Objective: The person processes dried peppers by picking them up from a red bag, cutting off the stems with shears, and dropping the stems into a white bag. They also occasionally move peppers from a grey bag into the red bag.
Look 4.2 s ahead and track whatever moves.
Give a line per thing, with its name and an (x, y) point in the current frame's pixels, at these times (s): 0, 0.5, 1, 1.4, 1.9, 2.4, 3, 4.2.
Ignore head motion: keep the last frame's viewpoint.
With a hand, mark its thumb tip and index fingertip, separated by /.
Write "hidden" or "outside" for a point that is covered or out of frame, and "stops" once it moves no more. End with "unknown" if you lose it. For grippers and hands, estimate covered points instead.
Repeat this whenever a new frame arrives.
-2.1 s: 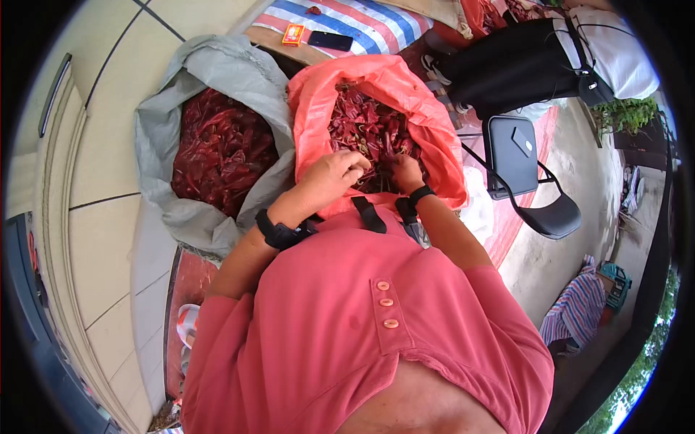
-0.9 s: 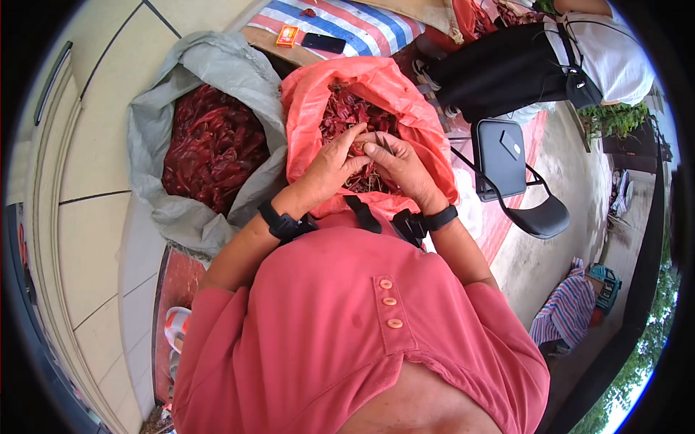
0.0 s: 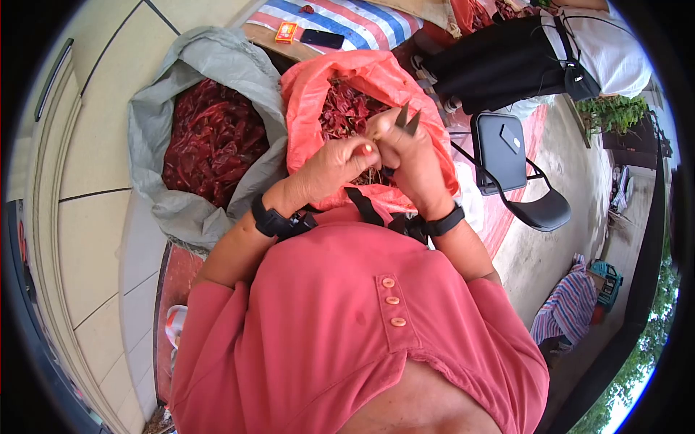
small dark metal shears: (406, 124) (474, 175) (459, 163) (445, 151) (422, 135) (401, 128) (407, 111) (489, 168)
dried red pepper: hidden hidden hidden hidden (382, 138) (372, 126) (376, 123) hidden
left hand: (374, 155)/(375, 161) (292, 132)/(299, 125) (268, 127)/(270, 110) (328, 153)/(334, 136) (387, 147)/(384, 127) (381, 131)/(384, 112) (376, 129)/(377, 139) (281, 121)/(285, 117)
right hand: (386, 121)/(382, 133) (468, 164)/(469, 165) (420, 160)/(418, 154) (395, 151)/(390, 143) (406, 135)/(389, 127) (377, 124)/(376, 114) (386, 108)/(377, 107) (476, 163)/(475, 157)

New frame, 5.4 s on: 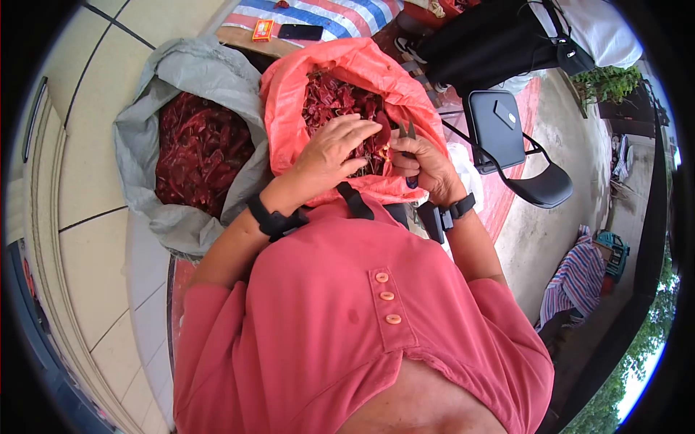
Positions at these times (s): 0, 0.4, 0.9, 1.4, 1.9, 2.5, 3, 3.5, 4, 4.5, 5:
small dark metal shears: (408, 141) (412, 136) (410, 136) (408, 136) (404, 130) (408, 142) (411, 152) (404, 151) (385, 140) (391, 124) (414, 124)
dried red pepper: (381, 130) (339, 155) hidden hidden hidden hidden hidden hidden hidden hidden hidden
dried red pepper: hidden hidden hidden (375, 137) (335, 136) hidden hidden hidden hidden hidden hidden
dried red pepper: hidden hidden hidden hidden hidden hidden (376, 159) (355, 150) (351, 146) (364, 140) (317, 130)
left hand: (360, 156)/(379, 129) (335, 162)/(352, 142) (199, 144)/(193, 125) (366, 149)/(370, 124) (323, 146)/(322, 131) (208, 145)/(202, 127) (357, 167)/(366, 129) (364, 159)/(366, 143) (363, 152)/(357, 126) (369, 142)/(371, 142) (331, 132)/(331, 130)
right hand: (393, 140)/(396, 140) (397, 138)/(392, 137) (396, 157)/(402, 153) (387, 141)/(386, 134) (382, 138)/(381, 130) (373, 163)/(379, 154) (400, 156)/(393, 152) (390, 160)/(378, 139) (366, 144)/(364, 143) (374, 124)/(372, 132) (396, 121)/(390, 123)

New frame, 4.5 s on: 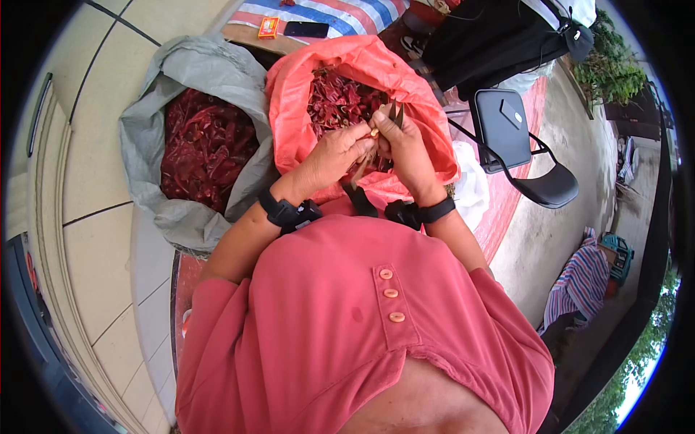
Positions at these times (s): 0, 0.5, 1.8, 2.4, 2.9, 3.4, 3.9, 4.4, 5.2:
small dark metal shears: (395, 119) (419, 121) (376, 144) (372, 148) (434, 136) (460, 171) (437, 164) (410, 156) hidden
dried red pepper: (368, 136) (322, 126) hidden hidden hidden hidden hidden hidden hidden
dried red pepper: hidden hidden (345, 141) (343, 167) (308, 155) hidden hidden hidden hidden
left hand: (373, 138)/(375, 138) (335, 128)/(336, 126) (341, 150)/(343, 130) (349, 173)/(349, 161) (322, 162)/(325, 155) (203, 156)/(198, 138) (242, 132)/(242, 125) (318, 144)/(320, 138) (333, 190)/(338, 180)
right hand: (378, 119)/(377, 128) (401, 117)/(395, 119) (363, 150)/(360, 150) (357, 162)/(362, 168) (414, 135)/(416, 144) (450, 169)/(457, 161) (366, 171)/(369, 164) (395, 154)/(400, 152) (385, 151)/(386, 142)

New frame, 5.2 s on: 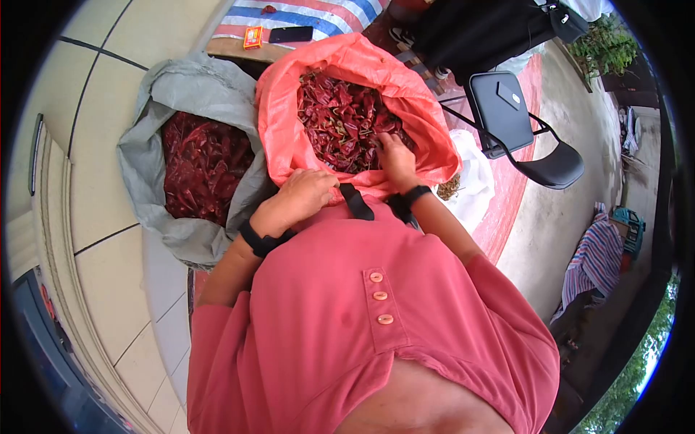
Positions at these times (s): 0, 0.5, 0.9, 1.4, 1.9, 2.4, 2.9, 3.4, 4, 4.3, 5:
small dark metal shears: hidden hidden (384, 139) hidden hidden hidden hidden (396, 157) (379, 140) hidden hidden
left hand: (331, 195)/(335, 185) (334, 181)/(340, 170) (369, 152)/(369, 136) (357, 146)/(358, 141) (380, 151)/(382, 152) (381, 147)/(385, 153) (383, 160)/(385, 165) (389, 159)/(384, 167) (369, 150)/(363, 143) (355, 143)/(360, 143) (293, 145)/(305, 141)
right hand: (380, 149)/(381, 139) (378, 148)/(380, 140) (374, 145)/(370, 137) (377, 152)/(383, 140) (387, 128)/(390, 134) (423, 135)/(426, 130) (460, 179)/(461, 179) (393, 167)/(397, 159) (374, 150)/(379, 145) (373, 156)/(370, 152) (476, 149)/(476, 148)

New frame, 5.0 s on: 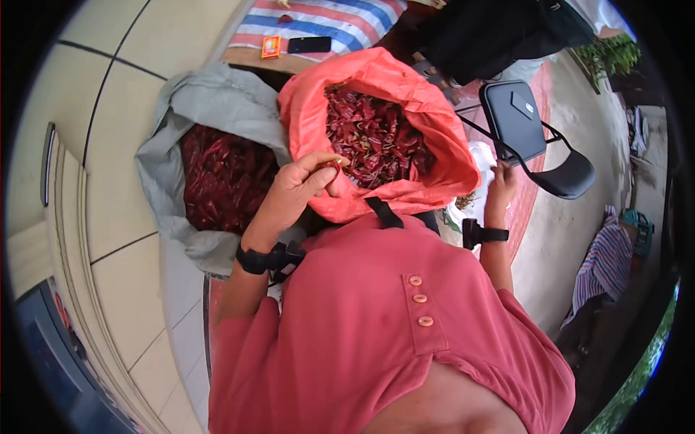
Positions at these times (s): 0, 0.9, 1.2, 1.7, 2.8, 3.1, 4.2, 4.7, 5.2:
small dark metal shears: hidden (378, 155) (483, 149) hidden (424, 164) (411, 162) (492, 192) (423, 167) (410, 172)
dried red pepper: (331, 169) (349, 171) hidden hidden hidden hidden hidden hidden hidden
dried red pepper: hidden hidden hidden hidden (382, 172) (378, 168) (381, 157) (381, 158) (383, 170)
left hand: (333, 170)/(344, 165) (345, 178)/(347, 178) (258, 186)/(261, 175) (352, 195)/(359, 184) (384, 183)/(382, 163) (392, 171)/(387, 170) (383, 167)/(390, 149) (378, 165)/(383, 154) (386, 178)/(386, 166)
right hand: (496, 166)/(496, 164) (360, 156)/(362, 153) (472, 142)/(469, 139) (409, 170)/(405, 163) (405, 172)/(398, 166) (390, 164)/(385, 153) (484, 190)/(490, 189) (416, 179)/(421, 160) (407, 185)/(410, 168)

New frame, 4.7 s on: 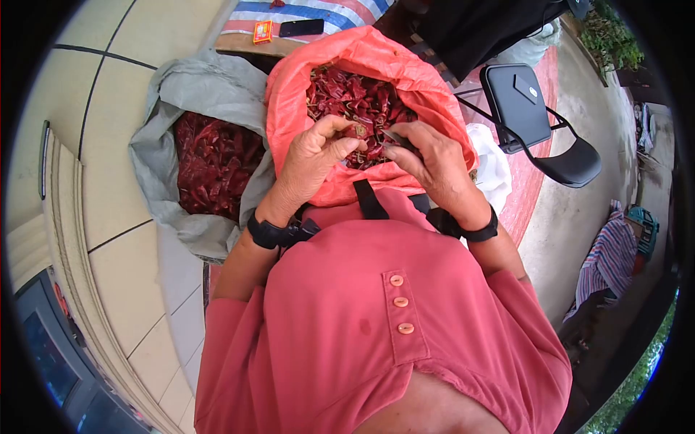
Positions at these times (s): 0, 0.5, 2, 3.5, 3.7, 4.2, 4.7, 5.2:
small dark metal shears: (400, 141) (385, 146) hidden hidden hidden (358, 152) (378, 135) (391, 125)
dried red pepper: (354, 132) (357, 145) (366, 147) (364, 159) (355, 156) (348, 167) hidden hidden
left hand: (351, 140)/(357, 129) (359, 154)/(361, 141) (360, 147)/(359, 134) (359, 155)/(366, 158) (348, 148)/(361, 149) (350, 152)/(361, 154) (200, 172)/(194, 160) (313, 154)/(314, 135)
right hand: (392, 154)/(398, 134) (380, 160)/(386, 142) (375, 143)/(374, 155) (383, 124)/(377, 131) (381, 132)/(379, 127) (358, 159)/(367, 146) (382, 154)/(381, 144) (372, 135)/(376, 129)

